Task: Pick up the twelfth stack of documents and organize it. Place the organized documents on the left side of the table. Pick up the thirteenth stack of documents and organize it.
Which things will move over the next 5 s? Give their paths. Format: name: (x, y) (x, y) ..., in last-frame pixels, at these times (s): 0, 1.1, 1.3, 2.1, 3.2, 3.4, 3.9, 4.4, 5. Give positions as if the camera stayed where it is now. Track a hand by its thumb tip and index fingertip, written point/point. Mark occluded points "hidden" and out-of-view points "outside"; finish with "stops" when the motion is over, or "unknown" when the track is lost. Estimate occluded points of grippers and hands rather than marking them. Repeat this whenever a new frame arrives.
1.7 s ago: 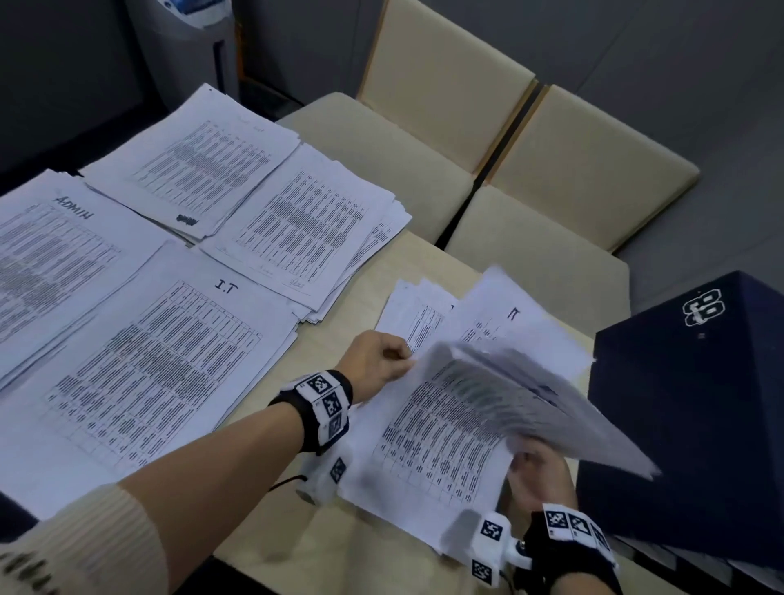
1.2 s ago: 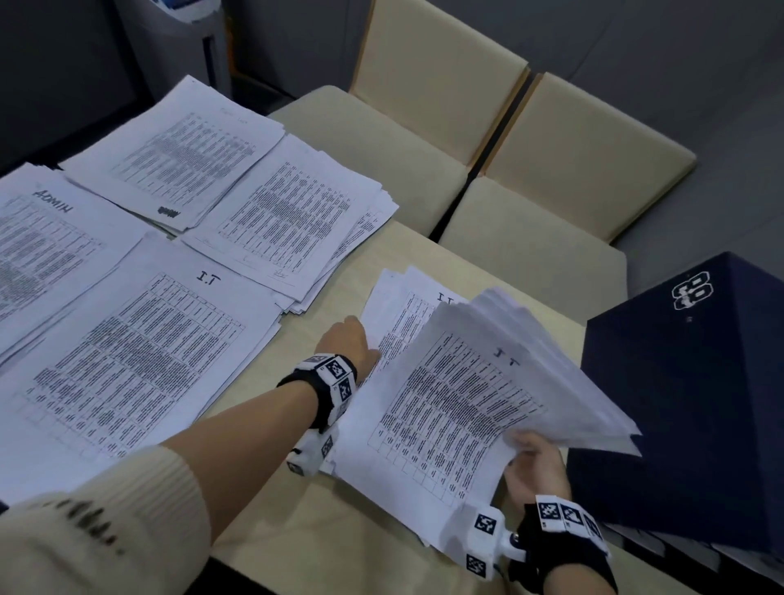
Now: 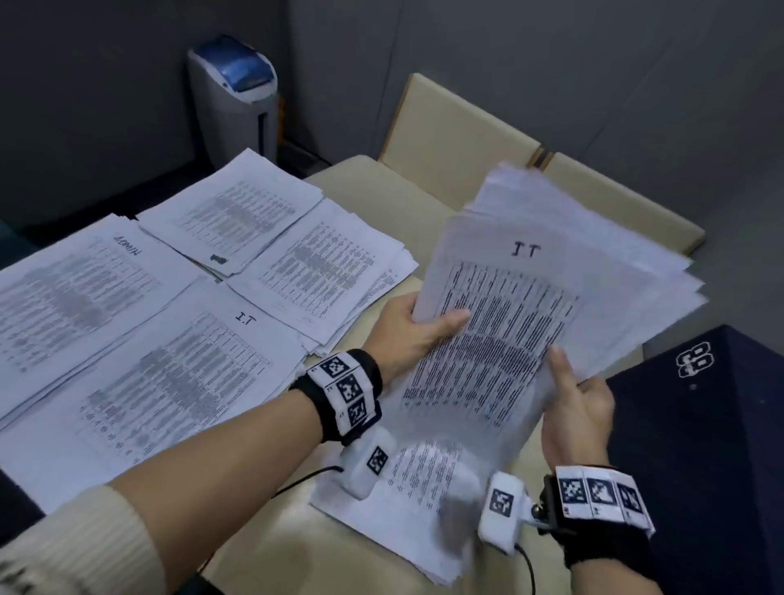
bunch of printed sheets headed IT: (496, 337) (378, 310) (247, 368) (177, 391) stops
bunch of printed sheets headed TASK LIST in black: hidden (390, 484) (390, 484) (408, 440) (500, 449) (502, 444) (469, 447) (464, 466) (477, 446)
left hand: (465, 312)/(458, 317) (281, 371)/(278, 374) (151, 400)/(142, 396) (336, 369)/(328, 360) (391, 383)/(374, 384) (389, 377)/(371, 381) (403, 409)/(439, 397) (398, 401)/(369, 385) (400, 367)/(394, 390)
right hand: (556, 344)/(556, 356) (425, 355)/(424, 363) (413, 399)/(414, 406) (476, 478)/(481, 486) (530, 480)/(529, 468) (525, 471)/(525, 462) (510, 457)/(505, 455) (532, 468)/(531, 467) (510, 465)/(517, 462)

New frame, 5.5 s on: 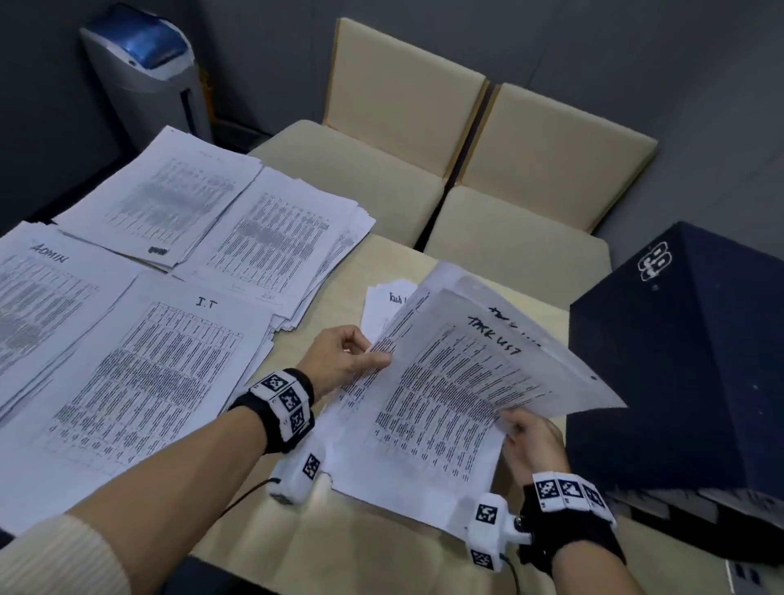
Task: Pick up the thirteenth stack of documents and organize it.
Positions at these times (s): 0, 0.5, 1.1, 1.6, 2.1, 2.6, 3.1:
bunch of printed sheets headed TASK LIST in black: (443, 405) (439, 444) (473, 417) (449, 435) (445, 417) (449, 425) (441, 419)
left hand: (392, 355)/(368, 355) (377, 356)/(358, 364) (411, 346)/(409, 355) (385, 353)/(360, 358) (385, 343)/(381, 360) (377, 370)/(356, 362) (353, 355)/(350, 353)
right hand: (499, 419)/(500, 408) (521, 428)/(551, 446) (519, 426)/(522, 420) (512, 425)/(507, 418) (509, 406)/(504, 400) (522, 411)/(529, 397) (502, 417)/(510, 407)

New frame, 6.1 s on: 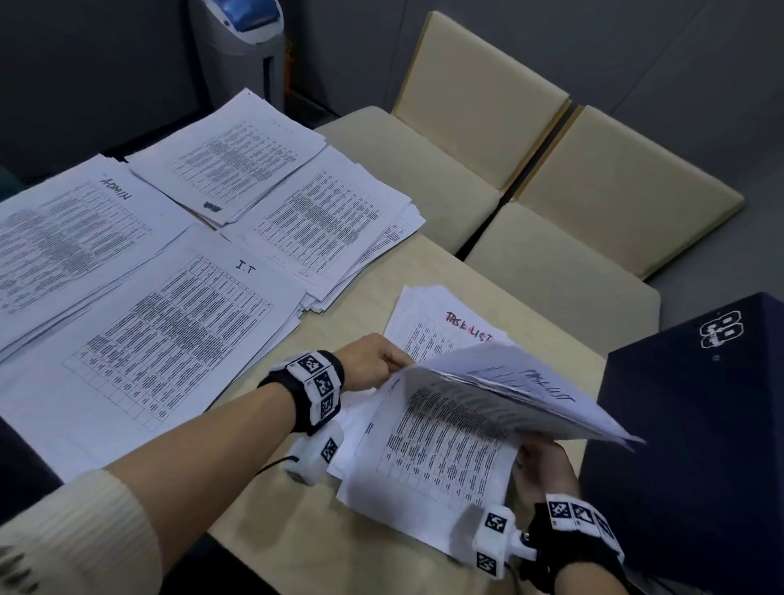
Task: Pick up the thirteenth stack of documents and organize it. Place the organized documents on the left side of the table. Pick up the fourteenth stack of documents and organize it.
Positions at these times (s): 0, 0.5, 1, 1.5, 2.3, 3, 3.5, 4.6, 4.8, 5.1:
bunch of printed sheets headed TASK LIST in black: (447, 442) (452, 466) (456, 450) (464, 425) (483, 315) (323, 227) hidden (226, 154) stops
printed sheet with small faint IT heading: hidden hidden (427, 328) (427, 328) (427, 328) (427, 328) (427, 328) (427, 328) (429, 398) (434, 405)
left hand: (382, 379)/(416, 378) (400, 372)/(374, 357) (431, 364)/(436, 378) (442, 378)/(436, 365) (410, 340)/(394, 341) (184, 232)/(191, 231) unknown

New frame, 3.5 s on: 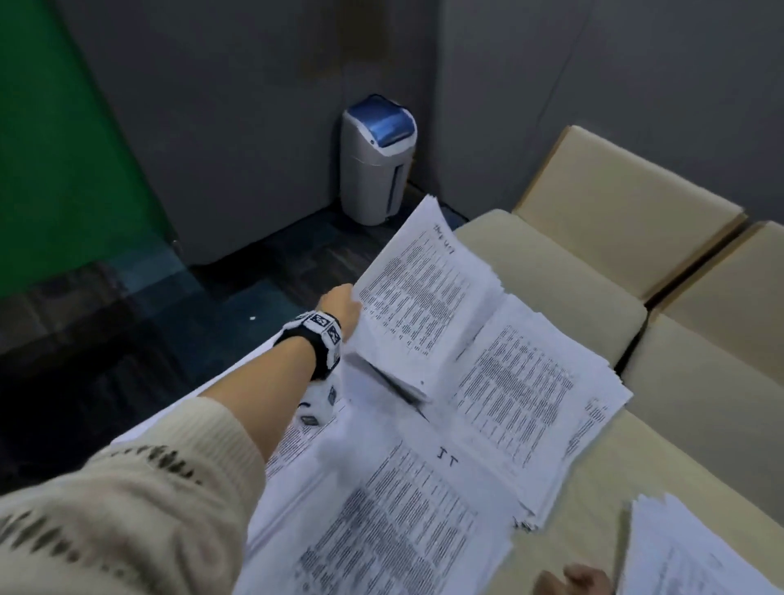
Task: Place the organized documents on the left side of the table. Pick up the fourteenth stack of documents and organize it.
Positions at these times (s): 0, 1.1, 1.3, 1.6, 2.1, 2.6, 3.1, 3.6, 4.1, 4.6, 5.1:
printed sheet with small faint IT heading: (692, 570) (692, 570) outside outside outside outside (543, 541) (381, 488) (389, 549) (384, 538) (384, 538)

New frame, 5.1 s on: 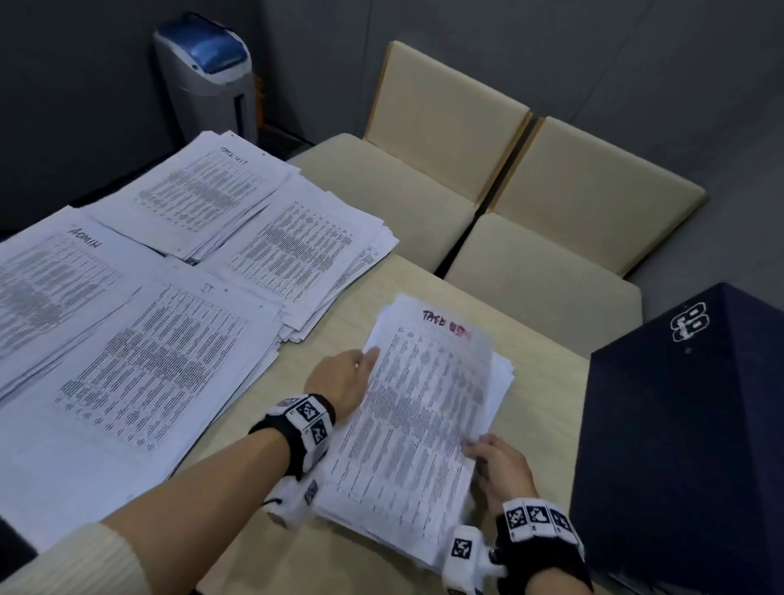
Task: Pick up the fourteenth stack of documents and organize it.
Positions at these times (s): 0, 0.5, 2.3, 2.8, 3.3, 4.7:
printed sheet with red TASK LIST heading: (410, 423) (472, 451) hidden hidden (197, 197) (197, 197)
thin bunch of printed sheets headed IT: hidden (408, 374) (358, 332) (358, 332) (358, 332) (452, 462)
left hand: (375, 347)/(364, 378) (380, 401)/(369, 403) unknown
right hand: (465, 461)/(468, 450) (507, 481)/(516, 476) unknown

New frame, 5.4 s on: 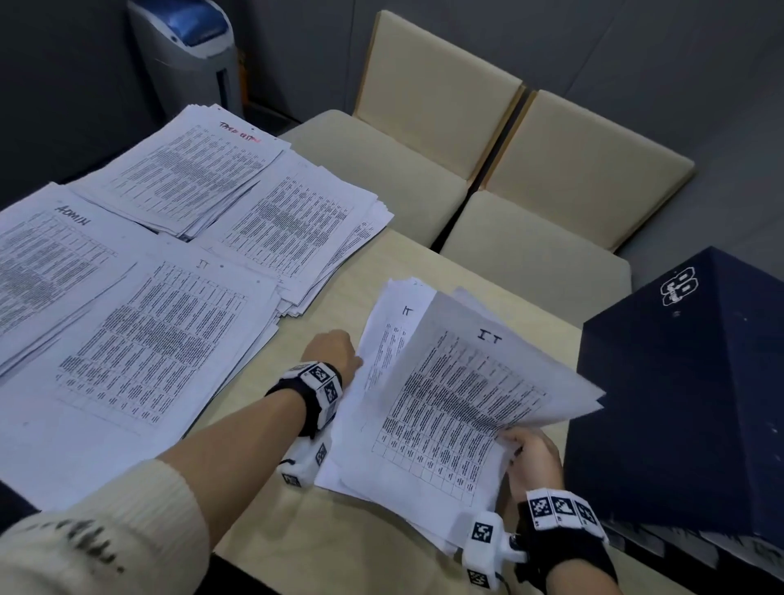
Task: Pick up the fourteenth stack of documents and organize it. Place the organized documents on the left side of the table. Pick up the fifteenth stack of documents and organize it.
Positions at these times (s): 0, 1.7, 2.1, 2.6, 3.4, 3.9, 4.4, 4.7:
thin bunch of printed sheets headed IT: (451, 417) (465, 283) (425, 253) (183, 269) (140, 340) stops
printed sheets with cursive Task List heading: hidden (393, 410) (393, 410) (393, 410) (393, 410) (419, 391) (452, 411) (425, 432)
left hand: (360, 358)/(346, 356) (397, 250)/(390, 285) (344, 284)/(338, 289) (76, 278)/(87, 292) (327, 315)/(319, 307) (376, 341)/(363, 336) (360, 329)/(365, 330) (363, 378)/(385, 374)
right hand: (501, 438)/(499, 423) (509, 300)/(511, 280) (447, 288)/(448, 302) (318, 290)/(309, 312) (454, 381)/(467, 393) (481, 396)/(493, 396) (510, 442)/(510, 431) (497, 434)/(491, 422)

